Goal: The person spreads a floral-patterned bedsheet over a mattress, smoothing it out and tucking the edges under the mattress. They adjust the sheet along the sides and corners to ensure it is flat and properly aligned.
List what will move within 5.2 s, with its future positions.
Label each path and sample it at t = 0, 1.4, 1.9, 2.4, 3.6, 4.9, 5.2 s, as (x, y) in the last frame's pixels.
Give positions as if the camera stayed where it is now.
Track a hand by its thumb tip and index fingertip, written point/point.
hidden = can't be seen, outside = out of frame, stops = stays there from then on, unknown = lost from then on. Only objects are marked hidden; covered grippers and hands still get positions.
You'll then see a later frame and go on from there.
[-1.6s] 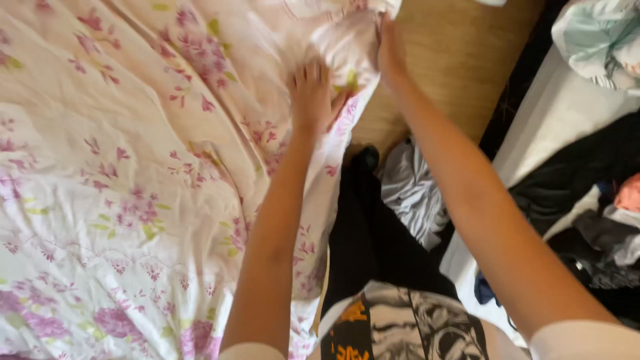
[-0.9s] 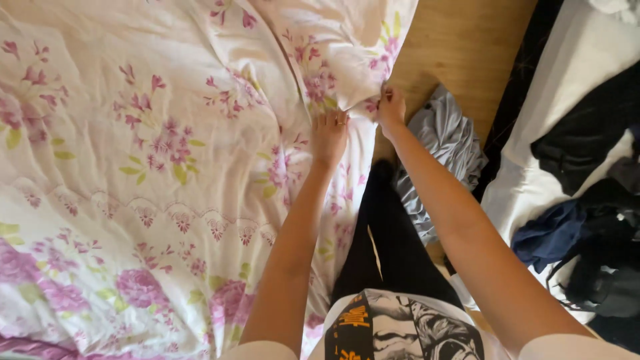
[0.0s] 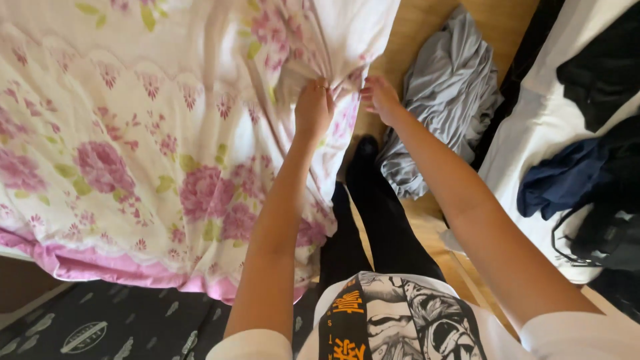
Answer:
pink and white floral bedsheet: (175, 125) (188, 177) (175, 168) (141, 141) (150, 165) (92, 160) (94, 160)
left hand: (330, 93)/(326, 87) (291, 162)/(298, 147) (286, 173)/(287, 163) (280, 186)/(281, 171) (256, 251)/(260, 244) (225, 213)/(226, 202) (215, 191)/(215, 175)
right hand: (371, 77)/(366, 81) (398, 171)/(404, 173) (336, 184)/(336, 181) (303, 207)/(317, 191) (316, 228)/(312, 227) (274, 259)/(296, 263) (309, 271)/(308, 270)

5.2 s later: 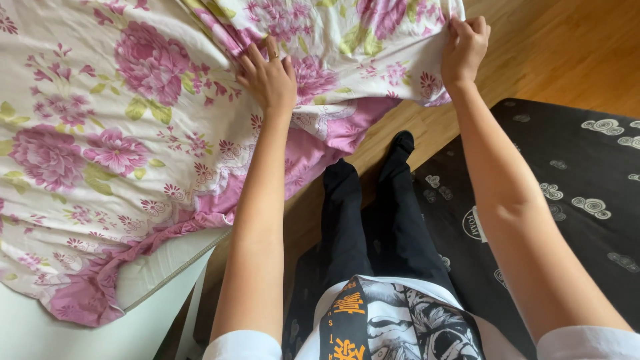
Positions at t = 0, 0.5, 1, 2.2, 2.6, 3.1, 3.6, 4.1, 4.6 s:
pink and white floral bedsheet: (180, 110) (181, 121) (193, 133) (149, 105) (148, 125) (113, 154) (114, 163) (119, 172) (159, 158)
left hand: (289, 55)/(272, 35) (306, 83)/(287, 58) (316, 101)/(288, 77) (253, 167)/(253, 167) (270, 193)/(268, 189) (225, 192)/(222, 180) (206, 190)/(209, 187) (201, 217)/(191, 200) (219, 228)/(220, 220)
right hand: (453, 21)/(451, 24) (478, 25)/(482, 20) (465, 20)/(462, 1) (309, 163)/(309, 158) (348, 138)/(350, 140) (312, 156)/(322, 162) (294, 173)/(295, 177) (270, 175)/(286, 171) (249, 182)/(253, 181)

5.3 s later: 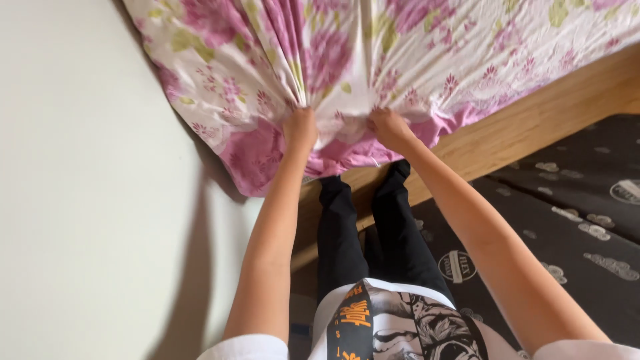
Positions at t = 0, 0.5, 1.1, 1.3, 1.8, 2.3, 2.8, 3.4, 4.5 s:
pink and white floral bedsheet: (340, 65) (357, 29) (368, 35) (364, 39) (363, 53) (361, 56) (370, 33) (358, 33) (367, 45)
left hand: (310, 113)/(310, 109) (287, 89)/(269, 75) (284, 137)/(281, 136) (265, 137)/(265, 143) (291, 144)/(292, 146) (288, 120)/(288, 123) (281, 117)/(276, 117) (257, 91)/(256, 90) (289, 134)/(286, 132)
right hand: (372, 122)/(374, 122) (312, 79)/(322, 55) (334, 130)/(337, 109) (336, 147)/(324, 128) (352, 163)/(352, 156) (388, 76)/(398, 74) (399, 62)/(408, 60) (384, 35)/(392, 35) (442, 69)/(448, 62)

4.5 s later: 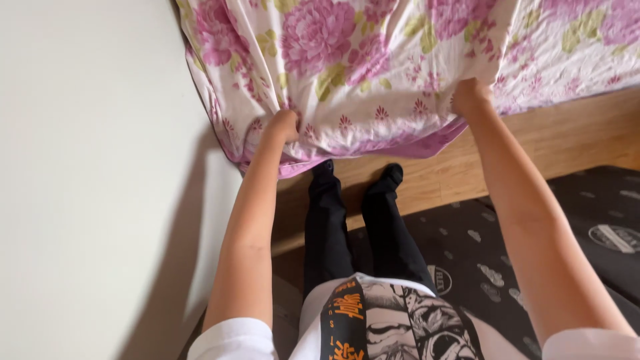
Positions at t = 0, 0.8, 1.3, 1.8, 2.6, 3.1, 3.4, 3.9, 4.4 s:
pink and white floral bedsheet: (390, 65) (382, 58) (376, 69) (388, 58) (381, 64) (389, 60) (393, 69) (393, 55) (397, 44)
left hand: (299, 133)/(296, 130) (255, 105)/(233, 86) (244, 114)/(240, 116) (256, 100)/(242, 93) (264, 127)/(242, 122) (272, 126)/(257, 132) (316, 101)/(293, 78) (285, 98)/(283, 93) (399, 96)/(385, 75)
right hand: (455, 103)/(462, 98) (317, 81)/(319, 66) (352, 53)/(362, 25) (358, 74)/(371, 38) (328, 122)/(325, 87) (359, 86)/(367, 53) (423, 85)/(434, 57) (503, 59)/(502, 57) (549, 44)/(550, 49)

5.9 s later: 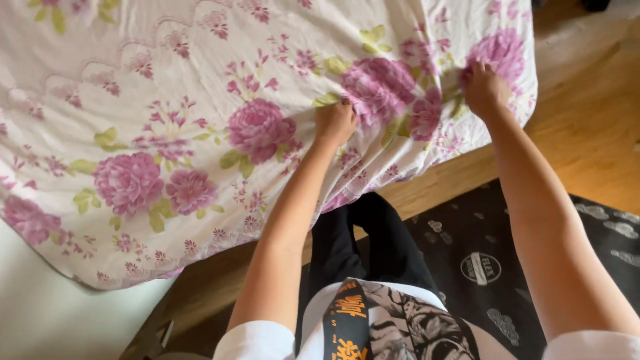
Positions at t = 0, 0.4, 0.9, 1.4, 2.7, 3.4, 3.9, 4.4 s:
pink and white floral bedsheet: (250, 110) (243, 100) (312, 108) (319, 106) (304, 133) (264, 132) (251, 138) (252, 126)
left hand: (353, 109)/(343, 116) (390, 106)/(379, 97) (410, 88)/(408, 81) (451, 63)/(442, 55) (361, 116)/(357, 110) (320, 181)/(307, 157) (316, 201)/(310, 196) (346, 158)/(338, 152)
right hand: (470, 67)/(479, 73) (499, 73)/(516, 76) (489, 78)/(504, 73) (536, 49)/(522, 36) (463, 107)/(473, 87) (378, 156)/(381, 150) (385, 166)/(400, 157) (451, 113)/(455, 101)

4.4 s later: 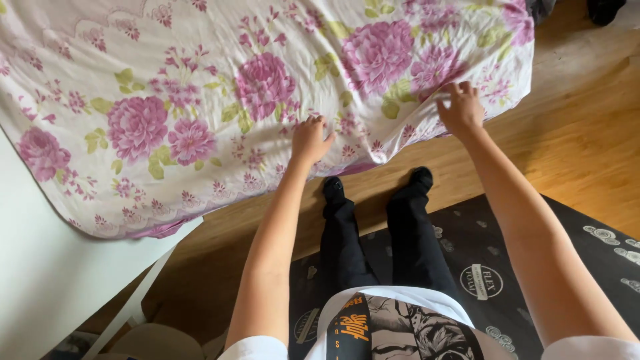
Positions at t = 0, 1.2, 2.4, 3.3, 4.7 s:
pink and white floral bedsheet: (245, 95) outside outside outside outside
left hand: (333, 137)/(326, 131) outside outside outside outside
right hand: (437, 101)/(441, 89) outside outside outside outside

